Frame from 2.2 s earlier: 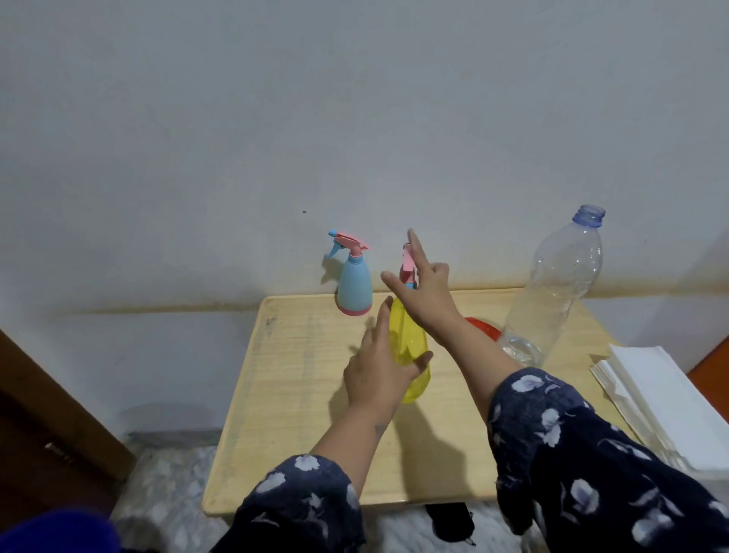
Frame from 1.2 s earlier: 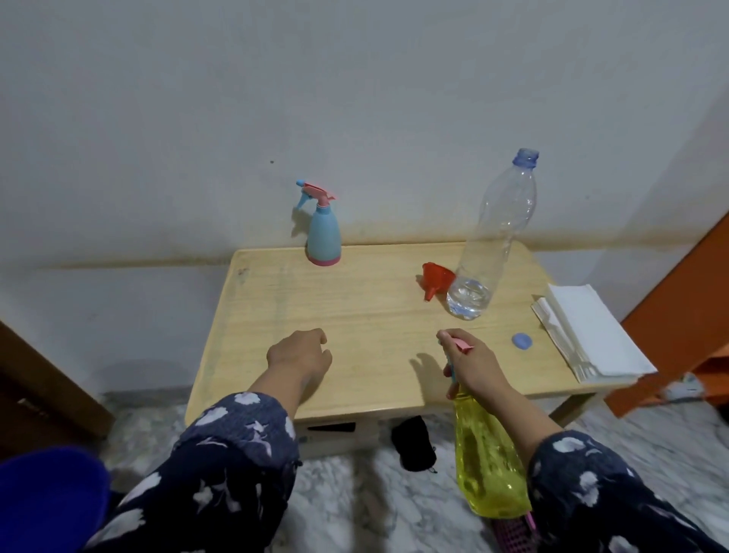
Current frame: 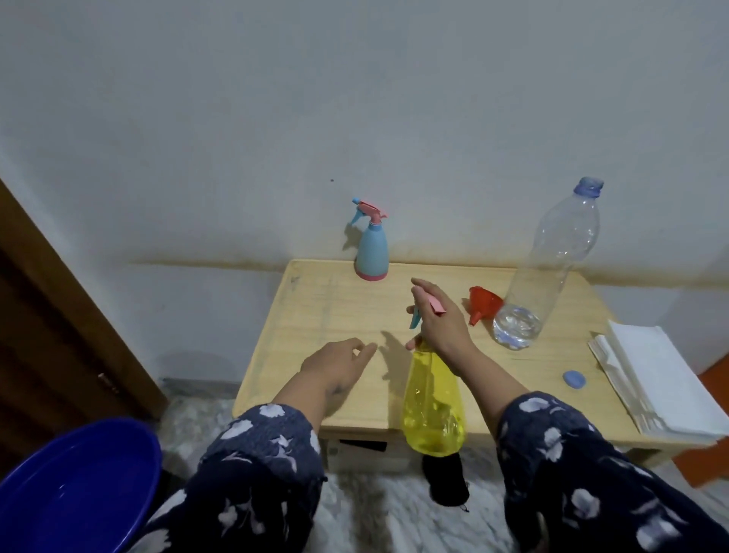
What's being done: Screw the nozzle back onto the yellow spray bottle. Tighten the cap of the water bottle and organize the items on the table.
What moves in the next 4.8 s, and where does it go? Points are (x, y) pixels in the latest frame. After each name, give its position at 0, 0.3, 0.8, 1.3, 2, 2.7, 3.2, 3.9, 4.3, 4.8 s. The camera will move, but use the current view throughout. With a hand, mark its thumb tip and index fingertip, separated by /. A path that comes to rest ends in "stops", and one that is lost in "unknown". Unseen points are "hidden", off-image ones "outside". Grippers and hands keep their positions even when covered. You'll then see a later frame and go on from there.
yellow spray bottle: (432, 388) (421, 303) (428, 260) (426, 249) stops
blue bottle cap: (574, 379) (574, 379) (574, 379) (574, 379) (574, 379) (574, 379) (597, 307) (644, 159) (606, 183) (598, 186)
left hand: (376, 341)/(366, 350) (427, 327)/(403, 305) (432, 281)/(409, 264) (434, 267)/(421, 251) (418, 274)/(413, 257) (597, 237)/(550, 182) (596, 242)/(560, 196) stops
right hand: (414, 289)/(410, 281) (415, 215)/(418, 202) (413, 251)/(428, 244) (421, 243)/(430, 233) (429, 252)/(445, 232) (572, 366)/(560, 351) (574, 372)/(559, 371) (626, 164)/(642, 159) (596, 182)/(582, 170) (587, 177)/(583, 170)

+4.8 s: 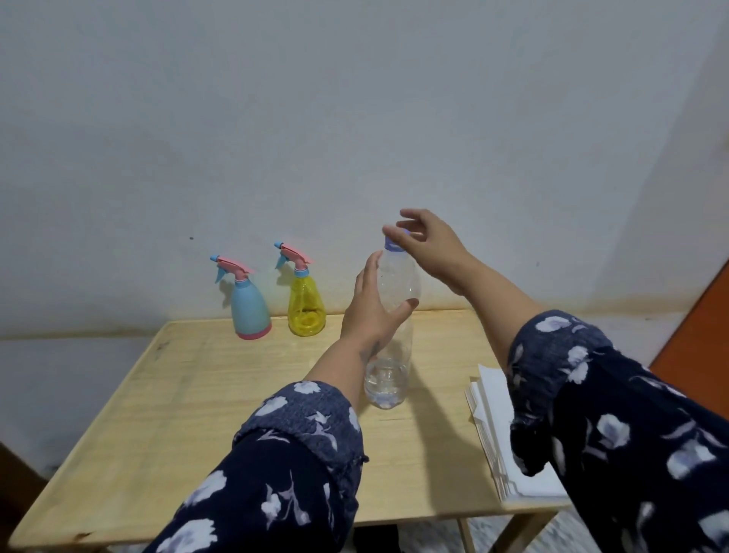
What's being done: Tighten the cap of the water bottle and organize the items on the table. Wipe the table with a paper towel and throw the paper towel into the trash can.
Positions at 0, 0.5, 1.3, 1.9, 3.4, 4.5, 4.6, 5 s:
clear plastic water bottle: (392, 322) (392, 321) (393, 322) (393, 311) (455, 244) (463, 252) stops
blue bottle cap: (396, 238) (397, 238) (400, 239) (400, 237) (466, 191) stops
red funnel: (362, 374) (362, 374) (362, 374) (356, 360) (412, 318) stops
left hand: (415, 297)/(377, 249) (416, 298)/(379, 250) (418, 310)/(373, 250) (358, 370)/(350, 328) (416, 324)/(401, 302) (457, 362)/(449, 346) (477, 385)/(469, 365) (512, 436)/(493, 390)
right hand: (383, 231)/(396, 220) (389, 237)/(387, 231) (384, 243)/(400, 231) (369, 325)/(427, 270) (439, 255)/(486, 228) (497, 352)/(507, 337) (522, 388)/(527, 377) (534, 421)/(549, 409)

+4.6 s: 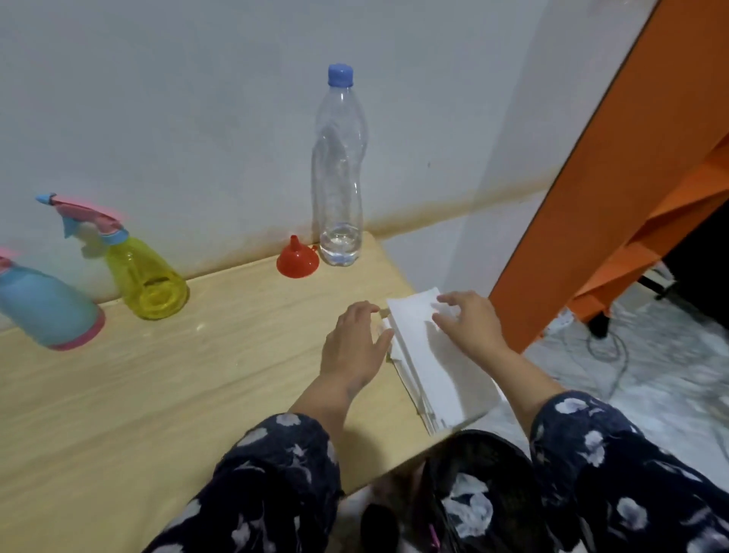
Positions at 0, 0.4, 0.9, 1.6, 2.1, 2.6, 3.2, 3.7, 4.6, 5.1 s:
white paper towel: (442, 359) (442, 359) (442, 359) (442, 356) (448, 358) (449, 302) (356, 250) (162, 367) (91, 395) (75, 418)
left hand: (390, 325)/(378, 303) (432, 369)/(407, 324) (431, 369)/(403, 323) (432, 370)/(401, 324) (432, 368)/(404, 325) (418, 322)/(396, 294) (315, 254)/(288, 233) (104, 366)/(74, 339) (84, 387)/(72, 356) (79, 420)/(65, 385)
right hand: (435, 315)/(438, 300) (450, 345)/(461, 326) (439, 312)/(439, 316) (437, 285)/(432, 285) (452, 313)/(421, 309) (456, 244)/(428, 227) (366, 174)/(328, 172) (208, 340)/(189, 291) (105, 379)/(112, 340) (108, 407)/(120, 368)

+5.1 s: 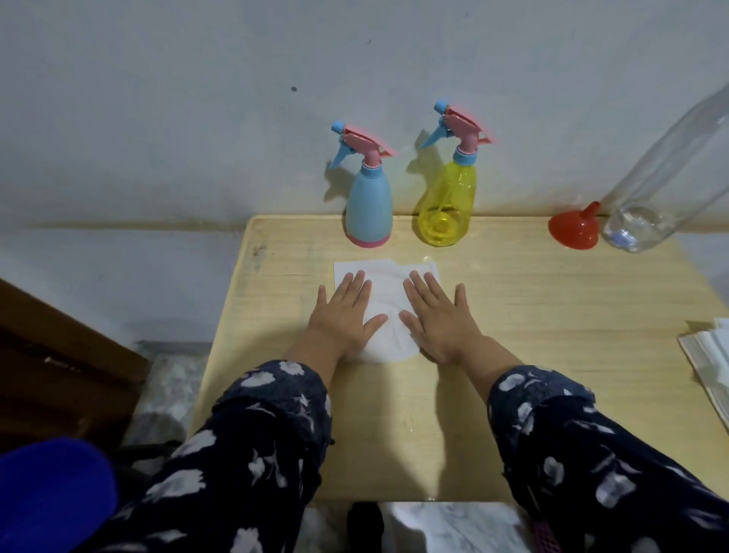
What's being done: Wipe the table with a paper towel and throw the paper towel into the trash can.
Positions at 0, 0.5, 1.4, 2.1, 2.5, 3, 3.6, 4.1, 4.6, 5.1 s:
white paper towel: (386, 310) (388, 354) (397, 438) (402, 450) (425, 487) (477, 361) (470, 268) (472, 274) (495, 335) (494, 358)
left hand: (381, 312)/(366, 277) (383, 386)/(362, 340) (386, 467)/(369, 417) (384, 497)/(357, 443) (382, 495)/(378, 470) (441, 364)/(429, 341) (435, 265)/(427, 245) (472, 285)/(458, 261) (503, 362)/(474, 327) (512, 388)/(479, 348)
right hand: (404, 310)/(409, 279) (415, 381)/(411, 342) (442, 459)/(428, 418) (448, 476)/(438, 431) (481, 483)/(466, 462) (520, 383)/(519, 339) (510, 270)/(505, 266) (491, 293)/(491, 264) (532, 362)/(516, 326) (533, 372)/(517, 335)

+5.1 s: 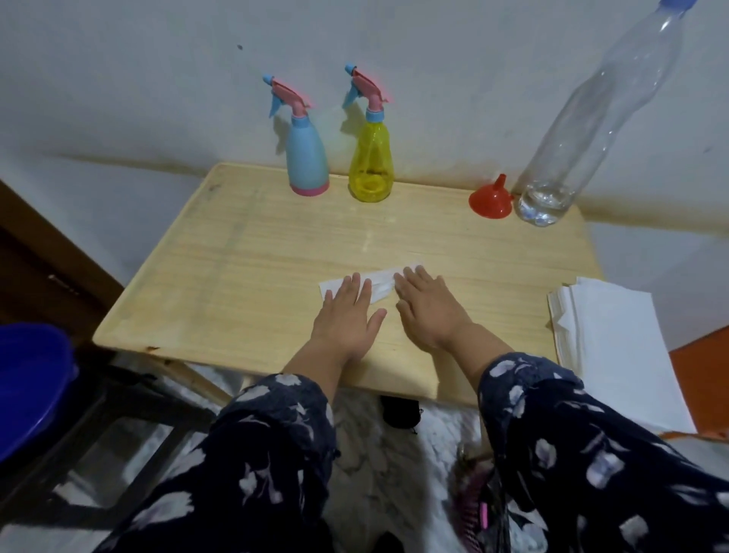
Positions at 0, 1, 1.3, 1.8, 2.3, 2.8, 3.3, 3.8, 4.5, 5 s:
white paper towel: (374, 284) (374, 351) (372, 356) (388, 373) (451, 258) (449, 216) (448, 222) (449, 274) (448, 382) (446, 394)
left hand: (379, 307)/(365, 277) (360, 379)/(359, 345) (346, 376)/(344, 339) (345, 389)/(350, 353) (416, 267)/(414, 243) (431, 219)/(426, 199) (443, 234)/(437, 218) (449, 289)/(439, 270) (438, 409)/(440, 370) (413, 420)/(414, 375)
right hand: (402, 298)/(400, 271) (426, 383)/(412, 344) (415, 367)/(412, 342) (448, 410)/(431, 388) (503, 286)/(485, 265) (480, 225)/(474, 214) (463, 237)/(460, 220) (468, 294)/(464, 274) (476, 414)/(468, 380) (494, 434)/(480, 405)

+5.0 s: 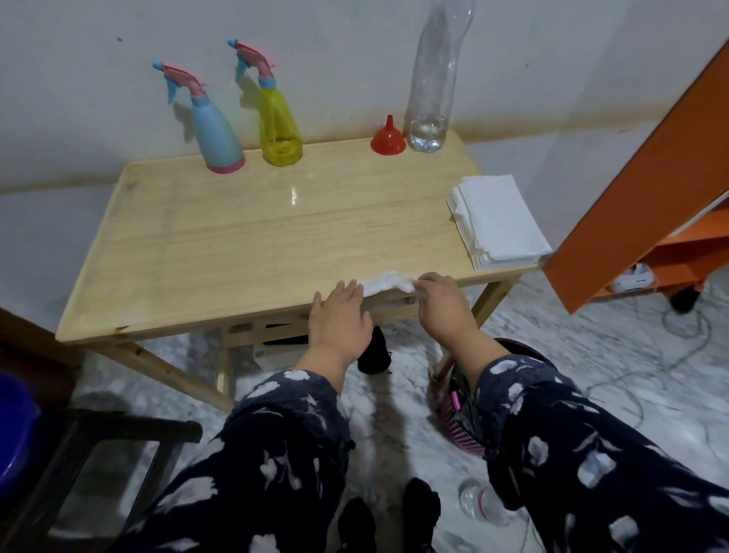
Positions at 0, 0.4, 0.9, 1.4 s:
white paper towel: (386, 284) (489, 326) (553, 376) (522, 396)
left hand: (366, 306)/(358, 278) (458, 323)/(460, 304) (528, 368)/(531, 351) (504, 391)/(506, 381)
right hand: (428, 300)/(414, 287) (530, 340)/(521, 323) (582, 402)/(574, 393) (552, 429)/(545, 415)

